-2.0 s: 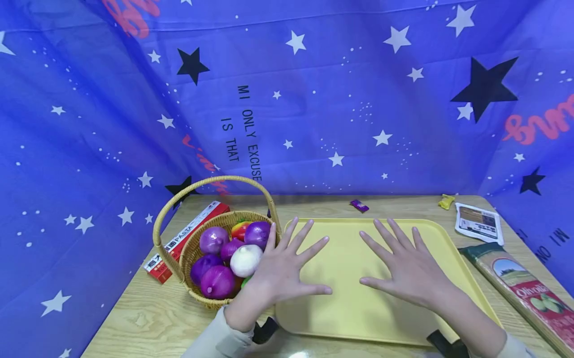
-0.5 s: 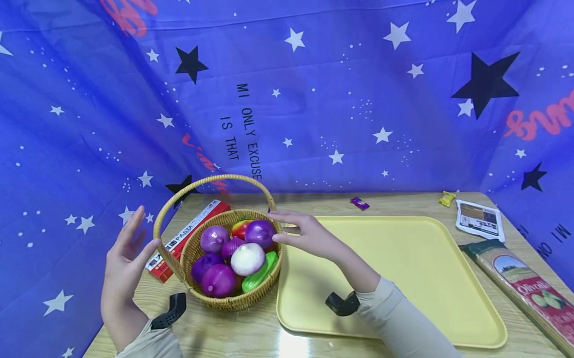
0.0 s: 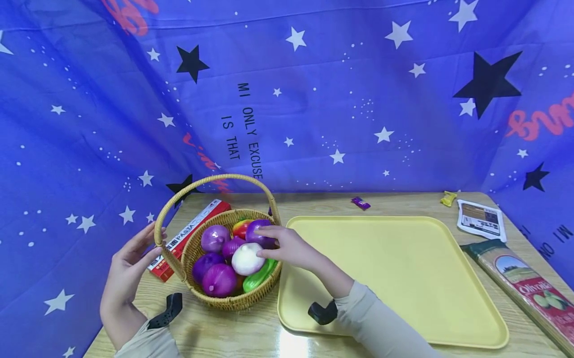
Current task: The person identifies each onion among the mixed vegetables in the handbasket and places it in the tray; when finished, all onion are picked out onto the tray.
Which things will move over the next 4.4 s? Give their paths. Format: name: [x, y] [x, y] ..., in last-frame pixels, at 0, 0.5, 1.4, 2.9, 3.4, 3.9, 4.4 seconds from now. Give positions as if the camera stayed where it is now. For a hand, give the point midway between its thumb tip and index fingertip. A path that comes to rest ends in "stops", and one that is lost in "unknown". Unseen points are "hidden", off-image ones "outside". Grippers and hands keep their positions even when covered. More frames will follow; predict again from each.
white onion: [248, 259] [248, 259] [247, 258] [311, 219] [311, 223] [312, 229] [313, 231]
right hand: [267, 240] [265, 251] [256, 255] [321, 218] [321, 222] [322, 227] [322, 229]

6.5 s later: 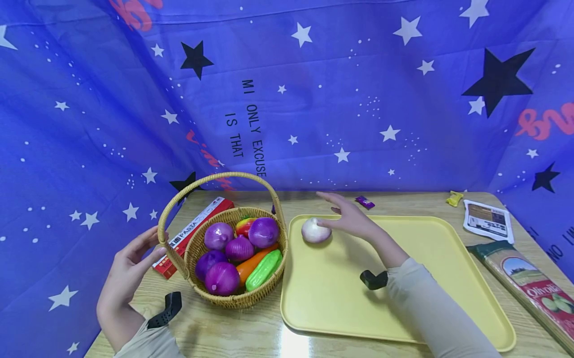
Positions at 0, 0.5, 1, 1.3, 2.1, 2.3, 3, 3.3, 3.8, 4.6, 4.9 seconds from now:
magenta onion: [222, 278] [222, 278] [222, 278] [222, 278] [222, 278] [222, 278] [222, 281] [223, 280] [227, 261] [241, 248] [248, 245]
right hand: [325, 207] [307, 204] [269, 215] [242, 231] [218, 264] [222, 270] [229, 277] [230, 278] [233, 257] [248, 243] [256, 238]

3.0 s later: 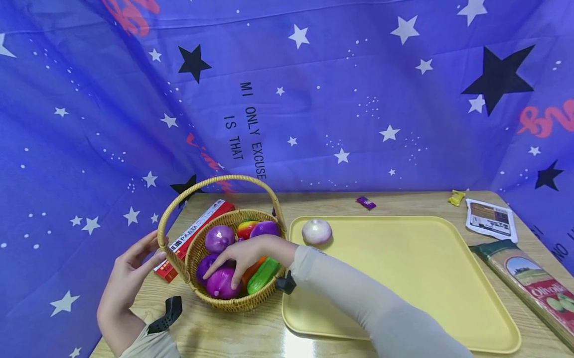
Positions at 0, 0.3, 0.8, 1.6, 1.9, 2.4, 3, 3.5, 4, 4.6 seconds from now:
magenta onion: [222, 283] [223, 283] [227, 264] [240, 250] [248, 247] [256, 241] [265, 236] [272, 234] [281, 231] [306, 220]
right hand: [230, 280] [230, 281] [233, 259] [248, 246] [256, 240] [263, 235] [274, 229] [281, 228] [290, 224] [316, 215]

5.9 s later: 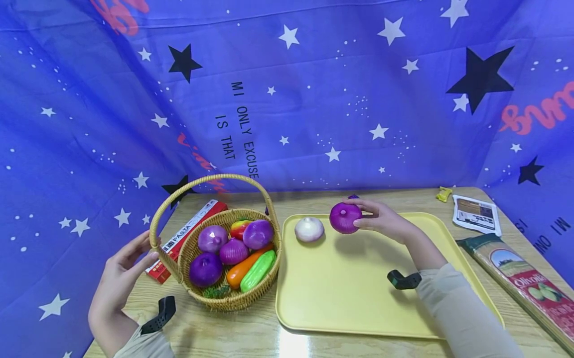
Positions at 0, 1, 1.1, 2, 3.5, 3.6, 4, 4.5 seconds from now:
magenta onion: [345, 217] [359, 229] [360, 229] stops
right hand: [356, 212] [368, 222] [369, 221] [373, 223] [358, 202] [348, 201] [316, 201] [272, 213]

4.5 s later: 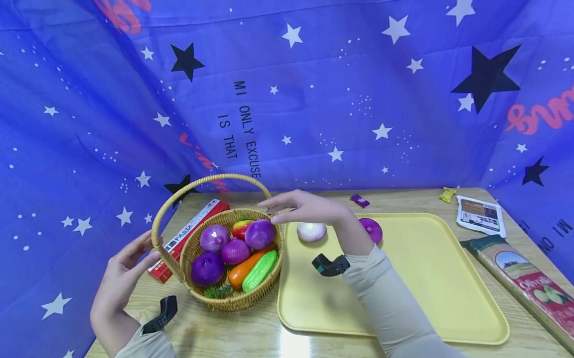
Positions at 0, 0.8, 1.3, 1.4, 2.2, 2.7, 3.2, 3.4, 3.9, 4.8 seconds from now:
right hand: [275, 213] [242, 227] [232, 229] [231, 229] [229, 227] [227, 227] [228, 225] [230, 224] [229, 229] [237, 243]

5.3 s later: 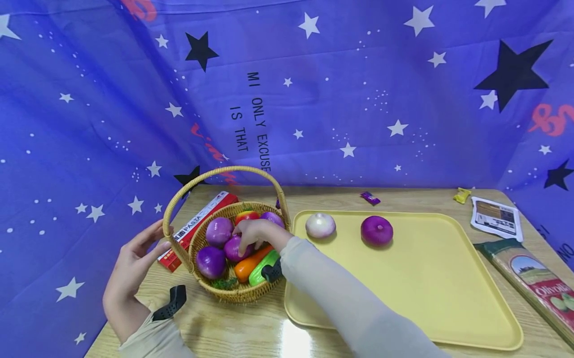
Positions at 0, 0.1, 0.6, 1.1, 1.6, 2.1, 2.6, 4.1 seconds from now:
striped purple onion: [238, 249] [238, 248] [238, 250] [239, 249] [239, 244] [238, 234] [242, 226] [281, 222]
right hand: [247, 242] [246, 243] [245, 243] [245, 244] [246, 238] [245, 229] [250, 222] [291, 217]

